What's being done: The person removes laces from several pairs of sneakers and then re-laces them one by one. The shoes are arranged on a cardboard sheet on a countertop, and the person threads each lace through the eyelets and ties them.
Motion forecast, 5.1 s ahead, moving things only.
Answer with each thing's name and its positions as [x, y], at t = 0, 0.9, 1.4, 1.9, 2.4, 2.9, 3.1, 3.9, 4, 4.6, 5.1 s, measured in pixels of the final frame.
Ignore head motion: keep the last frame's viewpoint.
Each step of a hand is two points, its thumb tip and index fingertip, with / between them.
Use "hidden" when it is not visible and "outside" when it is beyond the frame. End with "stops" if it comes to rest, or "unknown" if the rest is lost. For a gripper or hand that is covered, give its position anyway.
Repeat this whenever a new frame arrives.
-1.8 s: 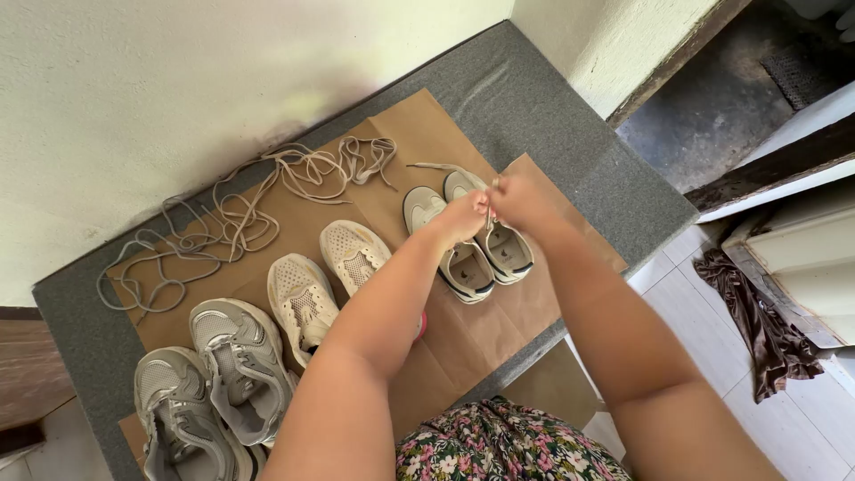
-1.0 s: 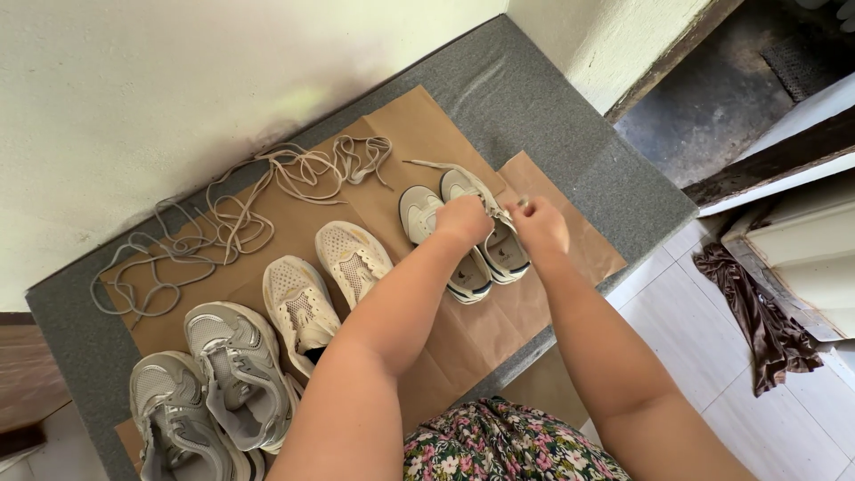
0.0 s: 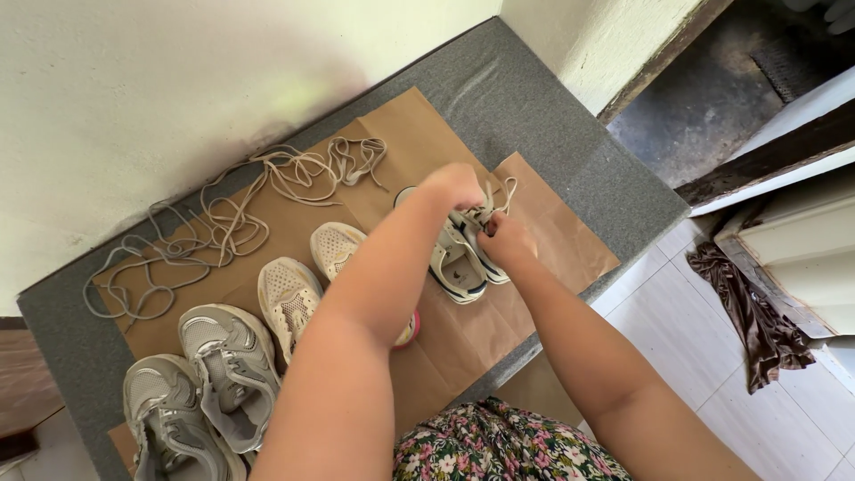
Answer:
flat cream shoelace: [489, 203] [482, 197] [474, 205] [497, 204] [487, 206] [486, 203] [488, 194] [497, 179] [492, 169] [496, 189] [483, 202]
left hand: [466, 201]/[460, 205] [479, 219]/[477, 217] [443, 145]/[408, 144] [479, 211]/[484, 208] [491, 206]/[488, 206] [500, 215]/[494, 194] [506, 215]/[501, 216] [486, 186]/[488, 194] [489, 185]/[493, 198] [477, 209]/[474, 211] [484, 174]/[474, 165]
right hand: [480, 237]/[491, 234] [474, 158]/[474, 165] [493, 213]/[494, 211] [500, 217]/[499, 212] [493, 213]/[493, 209] [482, 195]/[487, 189] [493, 178]/[489, 172] [510, 162]/[507, 167] [506, 166]/[502, 171] [484, 226]/[489, 217] [483, 234]/[486, 221]

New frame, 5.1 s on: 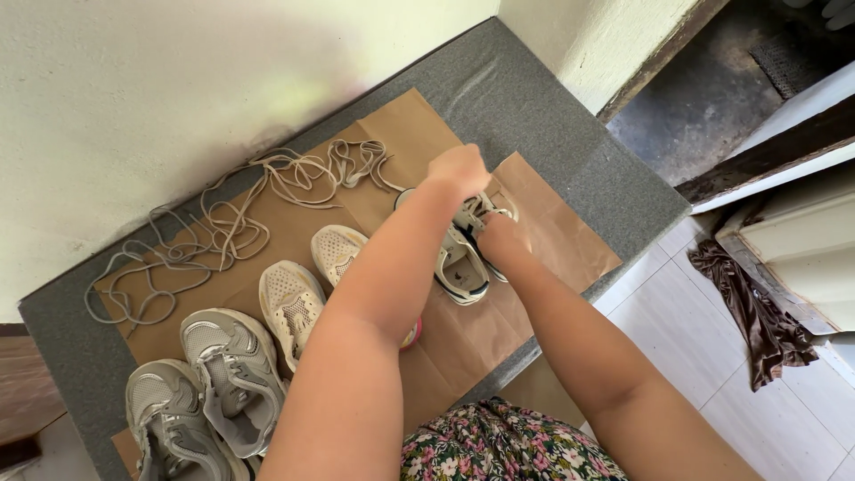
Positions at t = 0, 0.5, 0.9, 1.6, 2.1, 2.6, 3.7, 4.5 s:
flat cream shoelace: [481, 202] [477, 193] [474, 191] [477, 205] [485, 201] [483, 202] [483, 198] [498, 164]
left hand: [481, 174]/[471, 165] [467, 204]/[473, 200] [474, 170]/[478, 177] [468, 192]/[475, 191] [486, 204]/[480, 203] [490, 218]/[482, 210] [490, 175]/[500, 170] [517, 169]/[516, 165]
right hand: [481, 234]/[484, 221] [469, 176]/[479, 188] [486, 180]/[482, 178] [509, 225]/[505, 232] [487, 216]/[490, 212] [484, 191]/[489, 191] [496, 192]/[495, 191] [482, 209]/[479, 191]

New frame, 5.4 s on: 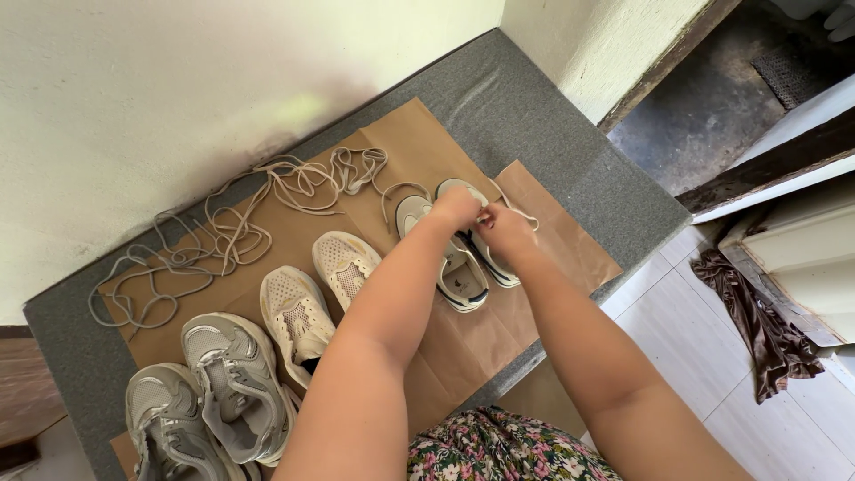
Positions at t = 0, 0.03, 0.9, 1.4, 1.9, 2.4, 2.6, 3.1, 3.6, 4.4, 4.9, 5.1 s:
flat cream shoelace: [497, 207] [498, 206] [478, 201] [472, 176] [464, 160] [459, 170] [469, 179] [467, 174] [484, 177] [483, 155] [492, 180] [490, 180]
left hand: [471, 213]/[472, 211] [472, 211]/[472, 210] [476, 198]/[474, 199] [479, 147]/[478, 158] [472, 212]/[475, 211] [477, 203]/[477, 198] [486, 211]/[483, 199] [486, 197]/[486, 189] [493, 192]/[493, 188] [485, 196]/[465, 191] [470, 214]/[465, 208] [471, 196]/[470, 197]
right hand: [476, 227]/[483, 216] [476, 228]/[483, 216] [475, 185]/[479, 190] [470, 212]/[473, 210] [475, 161]/[466, 153] [489, 213]/[486, 208] [491, 197]/[491, 195] [492, 187]/[489, 173] [498, 174]/[498, 173] [534, 149]/[527, 156] [480, 223]/[482, 222] [475, 229]/[482, 225]

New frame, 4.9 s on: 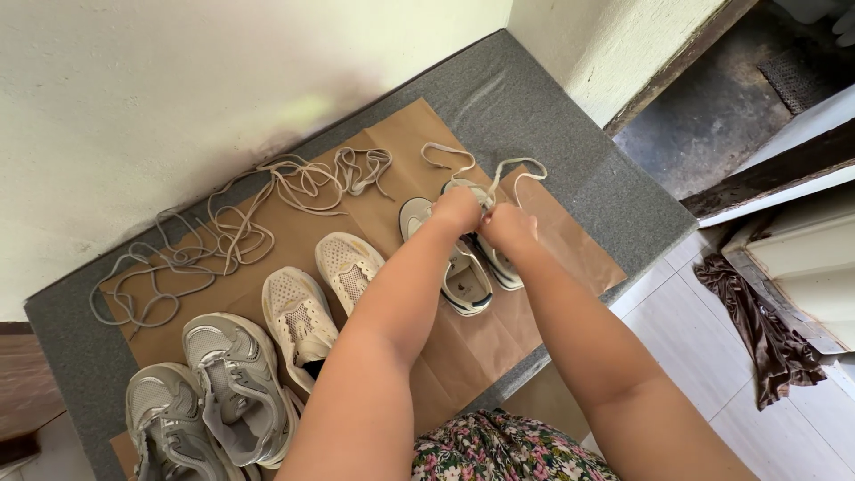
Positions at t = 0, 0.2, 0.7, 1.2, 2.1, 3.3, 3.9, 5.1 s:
flat cream shoelace: [494, 182] [492, 182] [485, 185] [475, 186] [474, 162] [479, 174] [475, 171] [483, 177]
left hand: [472, 216]/[468, 210] [474, 198]/[472, 199] [477, 167]/[480, 173] [466, 182]/[469, 175] [470, 164]/[475, 170] [484, 216]/[479, 190] [473, 206]/[475, 201] [478, 226]/[481, 200]
right hand: [482, 225]/[484, 224] [477, 231]/[484, 228] [471, 212]/[472, 209] [468, 208]/[474, 209] [479, 164]/[477, 172] [490, 200]/[489, 200] [487, 207]/[494, 193] [500, 206]/[504, 202]

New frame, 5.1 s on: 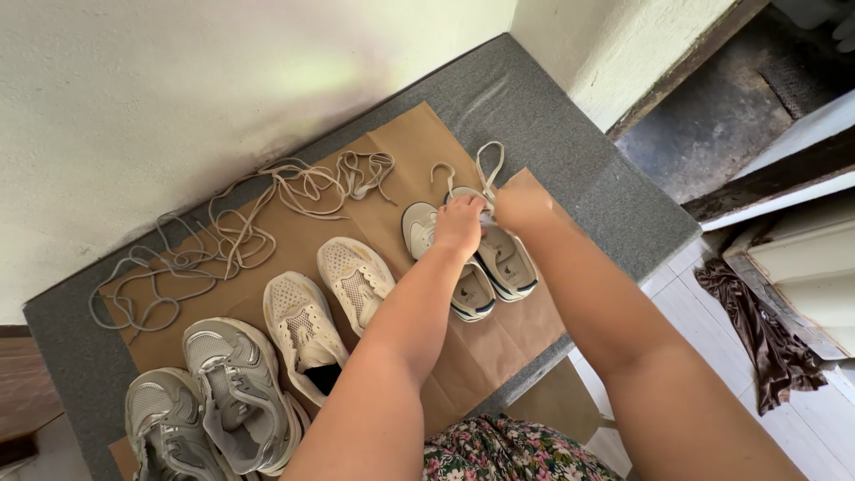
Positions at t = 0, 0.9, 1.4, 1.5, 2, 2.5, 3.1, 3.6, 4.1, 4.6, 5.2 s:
flat cream shoelace: [485, 180] [488, 183] [475, 172] [475, 173] [479, 187] [486, 181] [483, 192] [493, 195] [480, 191] [493, 202] [498, 170]
left hand: [480, 230]/[483, 204] [494, 198]/[488, 199] [469, 157]/[474, 148] [472, 159]/[478, 146] [463, 196]/[460, 209] [481, 230]/[469, 202] [465, 199]/[470, 194] [475, 161]/[477, 154] [473, 219]/[470, 214] [476, 195]/[473, 205] [497, 242]/[474, 192]
right hand: [502, 210]/[506, 206] [492, 192]/[506, 187] [497, 214]/[488, 204] [490, 212]/[484, 207] [479, 214]/[476, 208] [483, 193]/[483, 193] [497, 178]/[503, 158] [457, 222]/[464, 212] [476, 164]/[479, 159] [485, 187]/[494, 179] [512, 135]/[512, 133]

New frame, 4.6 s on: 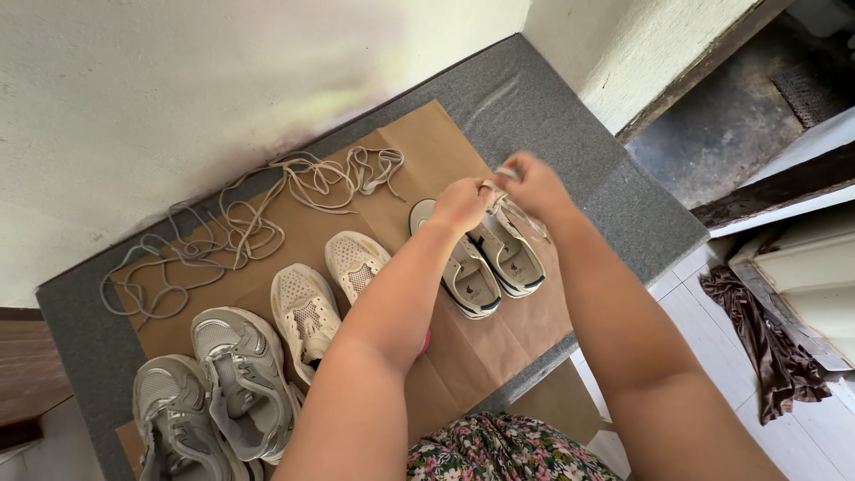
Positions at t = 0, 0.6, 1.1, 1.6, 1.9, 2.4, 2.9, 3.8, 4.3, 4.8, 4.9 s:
flat cream shoelace: [504, 198] [510, 165] [507, 141] [474, 93] [434, 109] [438, 137] [469, 115] stops
cream sneaker with navy stripes: [506, 246] [506, 246] [495, 232] stops
gray shoelace: [156, 271] [156, 271] [156, 271] [156, 271] [156, 271] [156, 271] [156, 271] [110, 318] [78, 355] [73, 337] [48, 353]
left hand: [488, 189]/[485, 200] [508, 237]/[486, 186] [513, 203]/[462, 147] [446, 101]/[460, 95] [422, 73]/[428, 73] [434, 103]/[416, 101] [378, 171]/[389, 187] [233, 314]/[241, 301] [188, 325]/[195, 321] [183, 330]/[193, 318] [169, 330]/[175, 317]
right hand: [498, 181]/[507, 174] [527, 129]/[527, 127] [507, 148]/[509, 152] [481, 97]/[487, 89] [471, 142]/[488, 122] [481, 175]/[480, 165] [416, 184]/[413, 201] [261, 340]/[267, 325] [211, 353]/[220, 337] [200, 375]/[206, 360] [197, 374]/[203, 356]

